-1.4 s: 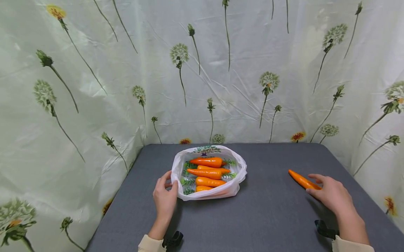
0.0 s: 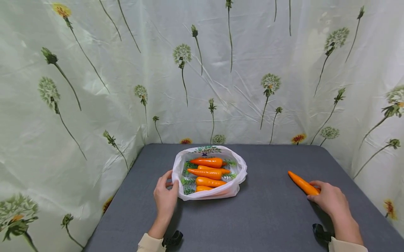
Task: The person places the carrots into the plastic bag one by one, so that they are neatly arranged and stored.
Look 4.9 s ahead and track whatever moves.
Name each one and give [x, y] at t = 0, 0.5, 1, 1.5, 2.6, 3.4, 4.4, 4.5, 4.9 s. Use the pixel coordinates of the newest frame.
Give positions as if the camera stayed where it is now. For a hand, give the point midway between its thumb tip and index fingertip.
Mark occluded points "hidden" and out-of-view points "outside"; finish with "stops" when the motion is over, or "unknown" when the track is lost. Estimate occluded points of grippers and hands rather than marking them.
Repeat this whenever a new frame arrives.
orange carrot: [304, 184] [301, 184] [296, 183] [292, 180] [278, 171] [260, 164] [228, 161] [225, 161] [213, 154]
right hand: [309, 192] [306, 191] [301, 189] [297, 186] [283, 178] [265, 170] [232, 166] [229, 165] [217, 159]

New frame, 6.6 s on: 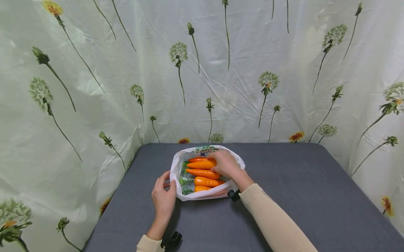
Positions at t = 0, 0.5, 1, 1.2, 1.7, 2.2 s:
right hand: [207, 165] [208, 165] [209, 163] [210, 162] [216, 164] [231, 171]

